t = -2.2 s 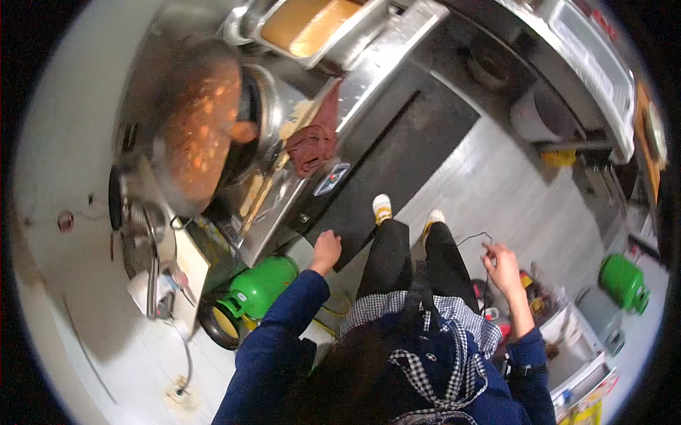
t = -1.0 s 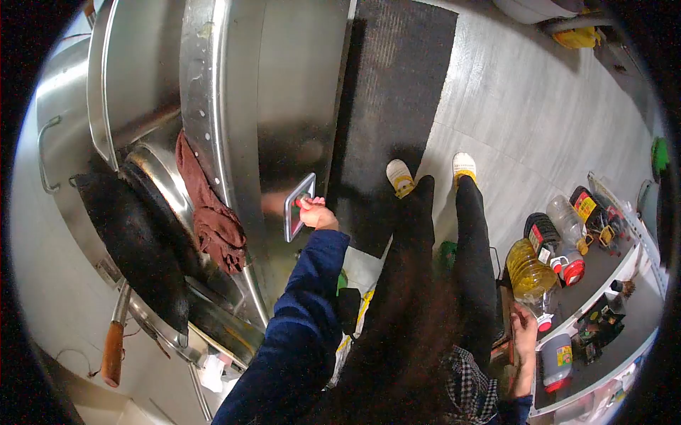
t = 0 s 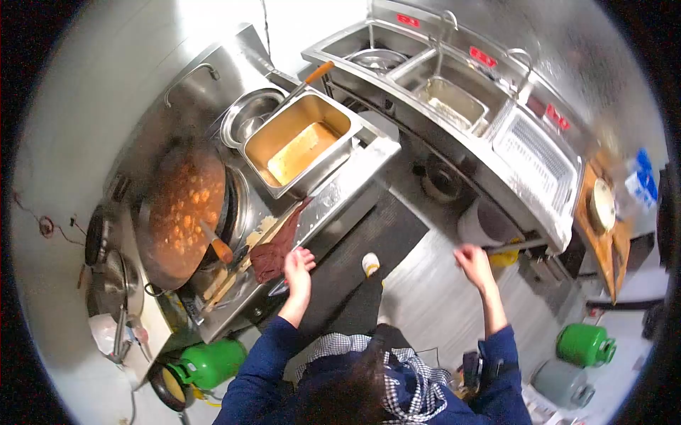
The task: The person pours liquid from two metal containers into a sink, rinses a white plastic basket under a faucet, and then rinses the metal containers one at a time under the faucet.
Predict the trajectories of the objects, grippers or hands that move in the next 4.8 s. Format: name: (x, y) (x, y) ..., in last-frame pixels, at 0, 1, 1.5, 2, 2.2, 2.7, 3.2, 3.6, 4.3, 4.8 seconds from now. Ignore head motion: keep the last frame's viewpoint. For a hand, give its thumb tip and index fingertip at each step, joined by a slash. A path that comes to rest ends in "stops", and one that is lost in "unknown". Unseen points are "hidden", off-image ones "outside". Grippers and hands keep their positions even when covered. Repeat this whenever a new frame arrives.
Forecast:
large deep steel pan: (301, 147) (299, 144) (313, 136) (456, 100) (508, 113) (532, 112) (537, 121) (536, 94) (526, 42) (519, 29)
smaller steel pan with food scraps: (451, 104) (451, 104) (451, 104) (451, 104) (451, 104) (451, 104) (449, 102) (452, 87) (454, 50) (452, 47)
left hand: (295, 251)/(301, 248) (265, 192)/(267, 192) (275, 185)/(274, 184) (396, 130)/(397, 127) (458, 129)/(462, 131) (487, 121)/(490, 130) (442, 112)/(439, 118) (448, 92)/(444, 92) (450, 38)/(443, 36) (440, 27)/(433, 24)
right hand: (456, 254)/(459, 259) (333, 98)/(337, 107) (361, 92)/(361, 103) (519, 90)/(513, 98) (559, 112)/(556, 121) (575, 117)/(574, 122) (581, 129)/(580, 127) (575, 102)/(575, 101) (548, 51)/(547, 47) (535, 46)/(535, 42)

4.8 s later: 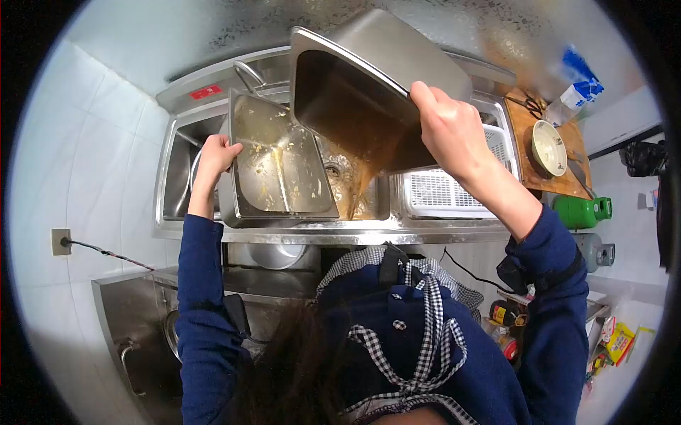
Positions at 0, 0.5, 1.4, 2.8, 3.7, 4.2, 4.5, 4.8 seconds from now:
large deep steel pan: (375, 93) (387, 69) (437, 73) (316, 140) (346, 144) stops
smaller steel pan with food scraps: (277, 163) (264, 169) (286, 184) (323, 225) stops
curved steel faucet: (372, 52) (372, 52) (372, 52) (372, 52) (387, 48) (411, 60) (400, 70) (387, 73)
left hand: (238, 146)/(226, 155) (229, 151)/(220, 158) (252, 178)/(250, 185) (310, 211)/(315, 212) (363, 52)/(359, 68) (429, 68)/(434, 80) (383, 84)/(377, 71) (375, 80)/(373, 87)
right hand: (426, 109)/(423, 100) (453, 95)/(448, 89) (516, 96)/(512, 85) (355, 156)/(356, 150) (443, 182)/(439, 179) (505, 205)/(502, 204) (522, 193)/(528, 189) (511, 179)/(519, 174)

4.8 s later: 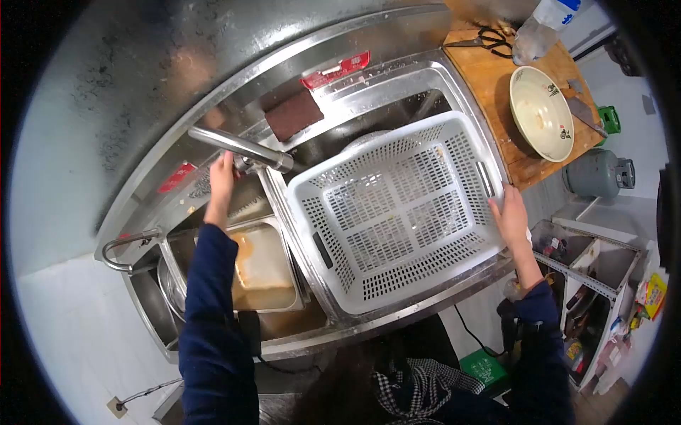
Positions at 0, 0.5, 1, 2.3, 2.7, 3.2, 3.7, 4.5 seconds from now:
white plastic basket: (396, 210) (399, 207) (350, 215) (329, 264) (337, 245) (338, 234) (319, 261) (326, 241)
left hand: (231, 153)/(238, 159) (306, 234)/(295, 229) (253, 275)/(243, 270) (307, 393)/(304, 348) (248, 351)/(273, 334) (250, 323)/(271, 342) (284, 336)/(302, 350) (303, 338)/(312, 349)
right hand: (493, 201)/(505, 185) (502, 182)/(504, 185) (472, 176)/(470, 173) (417, 208)/(419, 202) (445, 171)/(450, 171) (448, 160)/(454, 151) (341, 201)/(330, 185) (430, 199)/(434, 188)

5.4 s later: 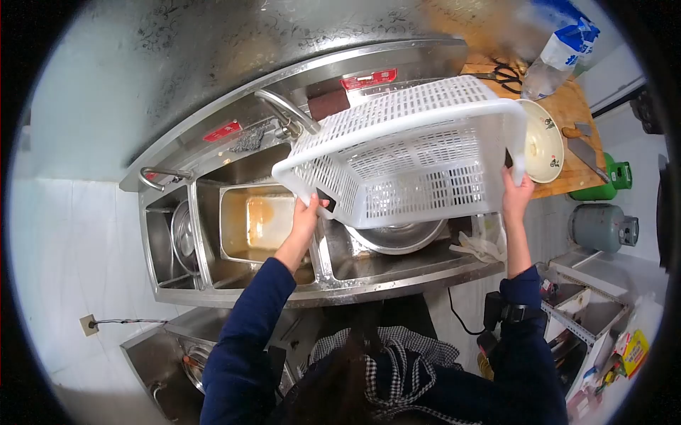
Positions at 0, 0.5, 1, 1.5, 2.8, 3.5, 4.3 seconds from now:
white plastic basket: (410, 161) (402, 157) (412, 159) (407, 163) (427, 217) (465, 243) (449, 237)
left hand: (314, 193)/(317, 192) (317, 172)/(302, 163) (425, 182)/(427, 156) (338, 184)/(336, 170) (433, 309)/(436, 275) (496, 300)/(488, 289) (475, 320)/(457, 318)
right hand: (506, 166)/(506, 166) (485, 153)/(486, 158) (477, 174)/(476, 169) (471, 182)/(470, 175) (482, 277)/(479, 273) (489, 234)/(484, 239) (470, 221)/(464, 229)

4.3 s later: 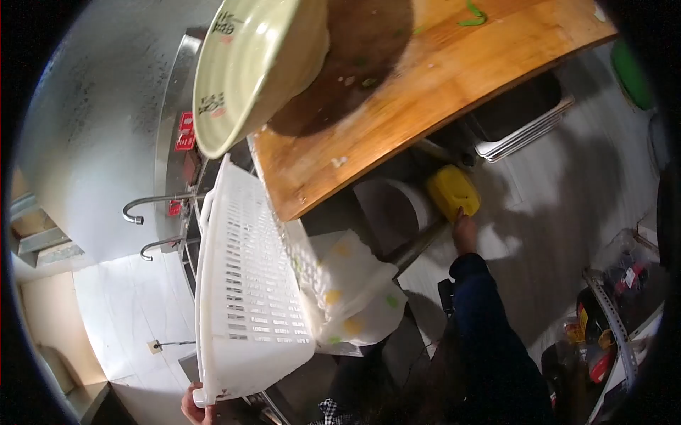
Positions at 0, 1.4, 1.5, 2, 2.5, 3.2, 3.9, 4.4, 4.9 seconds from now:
white plastic basket: (250, 287) (253, 265) (247, 264) (246, 259) (246, 259) (246, 259) (250, 255) (234, 242) (258, 267)
left hand: (208, 399)/(200, 384) (178, 329)/(181, 316) (180, 328)/(182, 314) (168, 369)/(161, 348) (176, 351)/(181, 344) (64, 320)/(52, 286) (105, 295)/(114, 280) (197, 312)/(196, 298) (207, 344)/(205, 331)
right hand: (459, 207)/(459, 221) (466, 211)/(468, 223) (462, 208)/(462, 216) (466, 205)/(467, 210) (464, 205)/(464, 215) (72, 366)/(47, 325) (188, 267)/(192, 235) (189, 302)/(166, 265) (223, 251)/(215, 229)

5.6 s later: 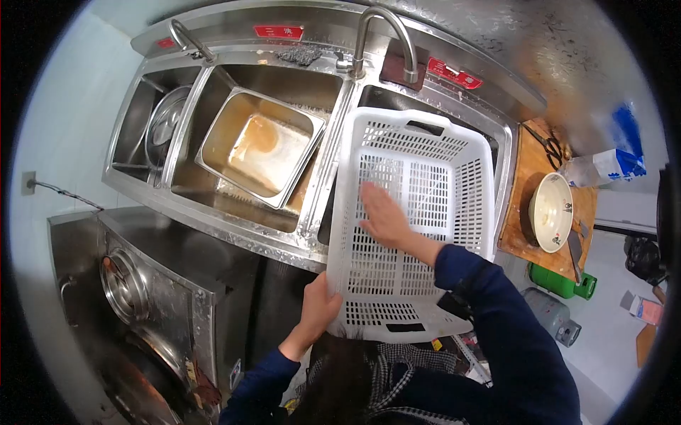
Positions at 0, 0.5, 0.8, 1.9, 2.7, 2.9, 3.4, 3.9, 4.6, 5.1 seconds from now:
white plastic basket: (410, 223) (406, 224) (414, 218) (410, 185) (383, 176) (391, 181) (404, 188) (424, 178) (451, 191) (447, 194)
left hand: (335, 292)/(336, 274) (333, 291)/(335, 278) (353, 287)/(354, 271) (344, 269)/(340, 261) (311, 263)/(316, 243) (314, 250)/(299, 236) (398, 289)/(410, 270) (411, 312)/(427, 283) (411, 282)/(421, 264) (425, 150)/(439, 121)
right hand: (364, 214)/(370, 184) (415, 188)/(421, 164) (367, 247)/(383, 218) (431, 244)/(435, 211) (471, 173)/(494, 161) (456, 223)/(457, 212) (486, 241)/(490, 223) (498, 242)/(504, 228) (517, 251)/(517, 237) (504, 267)/(508, 254)

